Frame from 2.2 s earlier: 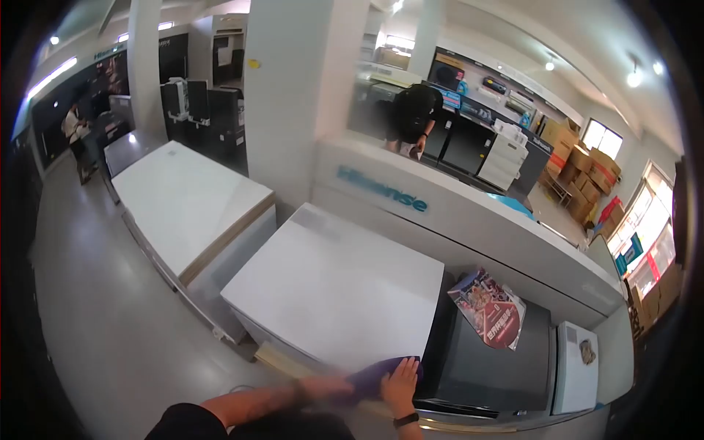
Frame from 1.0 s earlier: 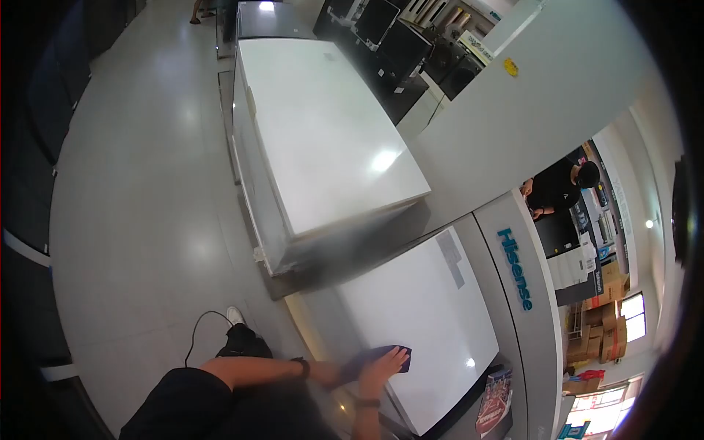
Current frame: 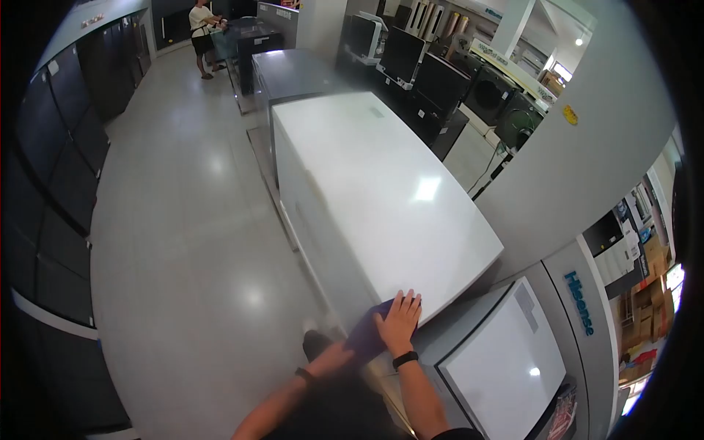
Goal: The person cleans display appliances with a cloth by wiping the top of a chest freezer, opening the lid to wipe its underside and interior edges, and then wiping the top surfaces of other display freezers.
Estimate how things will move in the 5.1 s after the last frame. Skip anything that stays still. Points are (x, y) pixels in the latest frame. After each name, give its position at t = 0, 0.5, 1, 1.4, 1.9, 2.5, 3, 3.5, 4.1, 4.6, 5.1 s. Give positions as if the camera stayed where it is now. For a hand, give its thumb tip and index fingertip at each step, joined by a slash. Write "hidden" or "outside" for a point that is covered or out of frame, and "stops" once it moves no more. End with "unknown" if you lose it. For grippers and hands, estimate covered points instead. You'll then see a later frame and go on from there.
purple cleaning cloth: (367, 332) (339, 255) (303, 193) (292, 171) (270, 149) (262, 118) (273, 90) (267, 93) (251, 76) (249, 66) (249, 61)
left hand: (352, 352)/(356, 349) (314, 279)/(315, 277) (288, 225)/(290, 224) (276, 185)/(280, 184) (251, 159)/(258, 163) (244, 126)/(249, 128) (259, 95)/(263, 101) (250, 95)/(256, 98) (235, 81)/(239, 85) (231, 72)/(233, 76) (237, 64)/(241, 67)
right hand: (377, 314)/(402, 292) (337, 241)/(361, 223) (301, 172)/(319, 156) (295, 155)/(312, 139) (279, 139)/(292, 123) (271, 108)/(277, 104) (283, 84)/(291, 80) (274, 91)/(288, 88) (255, 73)/(266, 68) (252, 61)/(261, 56) (252, 59)/(256, 56)

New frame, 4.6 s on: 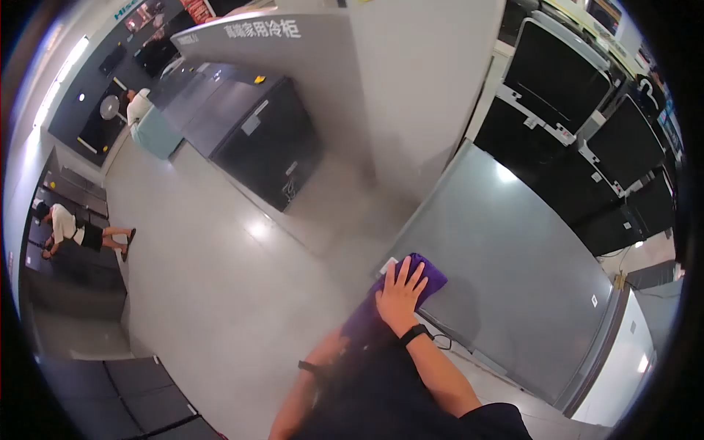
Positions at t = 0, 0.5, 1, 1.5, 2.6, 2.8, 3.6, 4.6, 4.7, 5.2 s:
purple cleaning cloth: (380, 302) (359, 284) (250, 235) (218, 166) (215, 137) (201, 132) (177, 115) (168, 96) stops
left hand: (347, 340)/(352, 334) (328, 301)/(337, 292) (236, 244)/(242, 239) (212, 180)/(216, 179) (197, 162)/(201, 162) (186, 151)/(187, 152) (168, 137)/(169, 137) (157, 109)/(157, 110) (157, 105)/(158, 107) (159, 99)/(161, 100)
right hand: (381, 291)/(395, 262) (365, 275)/(364, 256) (266, 225)/(269, 217) (226, 144)/(226, 134) (210, 135)/(220, 123) (201, 130)/(210, 120) (170, 112)/(175, 104) (166, 96)/(172, 89) (167, 93)/(173, 86) (169, 89)/(176, 83)

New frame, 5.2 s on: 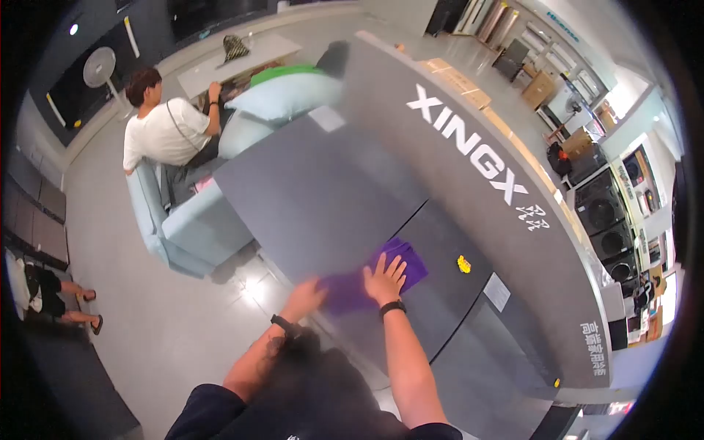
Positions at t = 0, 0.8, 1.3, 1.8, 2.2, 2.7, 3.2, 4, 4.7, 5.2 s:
purple cleaning cloth: (365, 279) (379, 332) (329, 291) (305, 250) (336, 227) (386, 194) (397, 182) (338, 251) (320, 270) (375, 236)
left hand: (327, 289)/(320, 283) (340, 313)/(338, 303) (294, 261)/(295, 258) (301, 278)/(307, 249) (328, 250)/(337, 224) (384, 209)/(388, 191) (398, 196)/(401, 178) (329, 281)/(341, 251) (312, 292)/(324, 263) (369, 256)/(378, 229)
right hand: (367, 267)/(386, 254) (383, 338)/(403, 330) (336, 295)/(355, 296) (319, 282)/(340, 272) (343, 251)/(369, 248) (393, 207)/(412, 206) (405, 191)/(421, 189) (341, 276)/(365, 270) (324, 294)/(353, 293) (382, 254)/(405, 257)

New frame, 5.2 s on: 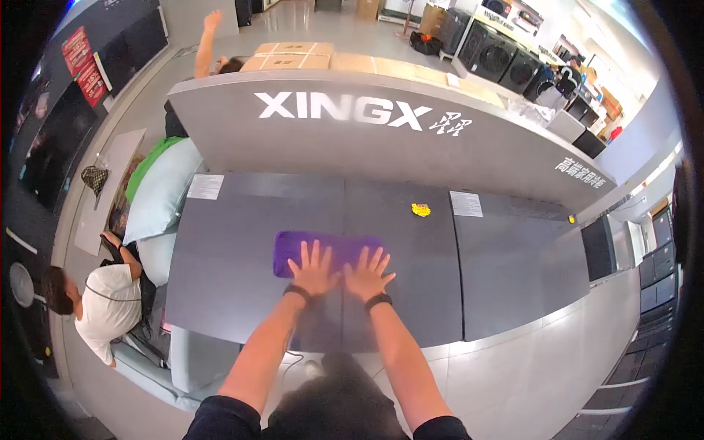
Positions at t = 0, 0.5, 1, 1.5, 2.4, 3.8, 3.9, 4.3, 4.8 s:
purple cleaning cloth: (329, 255) (339, 193) (342, 216) (351, 324) (359, 241) (387, 327) (393, 332) (409, 310) (415, 245)
right hand: (348, 266)/(368, 249) (358, 201)/(374, 190) (363, 232)/(379, 216) (373, 337)/(393, 316) (377, 255)/(393, 236) (404, 338)/(424, 319) (413, 343)/(432, 324) (426, 318)/(446, 298) (432, 255)/(444, 235)

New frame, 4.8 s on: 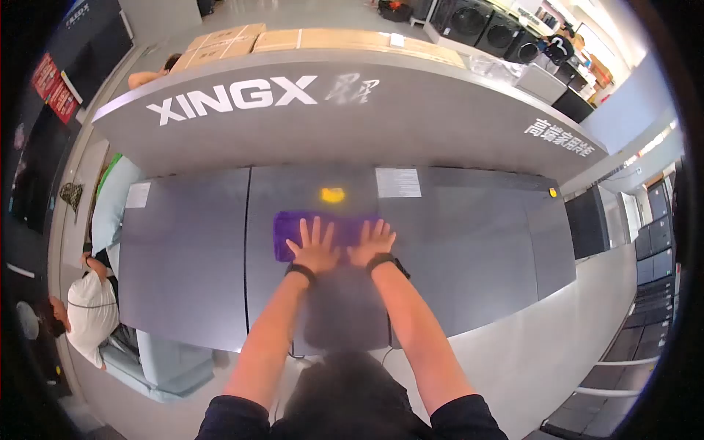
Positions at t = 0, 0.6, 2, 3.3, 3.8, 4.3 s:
purple cleaning cloth: (330, 236) (333, 273) (325, 261) (342, 330) (333, 279) (324, 227)
right hand: (350, 247)/(369, 222) (358, 296)/(374, 269) (350, 280)/(370, 246) (372, 353)/(382, 319) unknown

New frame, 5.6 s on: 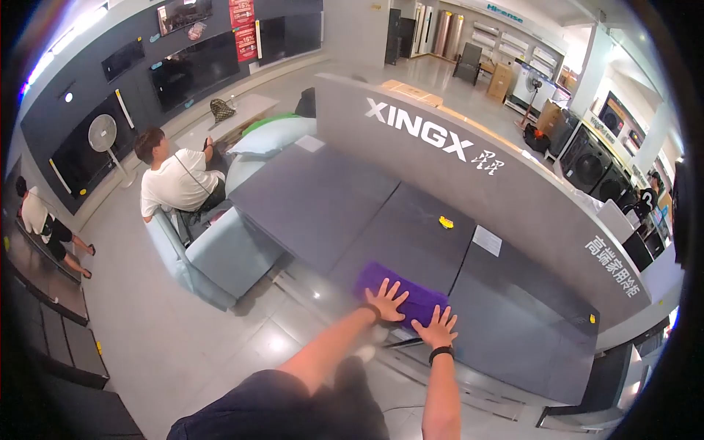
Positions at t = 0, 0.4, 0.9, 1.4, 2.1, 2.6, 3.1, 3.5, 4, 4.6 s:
purple cleaning cloth: (403, 297) (422, 264) (439, 234) (433, 248) (404, 301) (412, 288) (436, 244) (440, 243) (408, 294) (403, 301)
left hand: (403, 320)/(405, 294) (424, 286)/(426, 262) (445, 253)/(442, 235) unknown

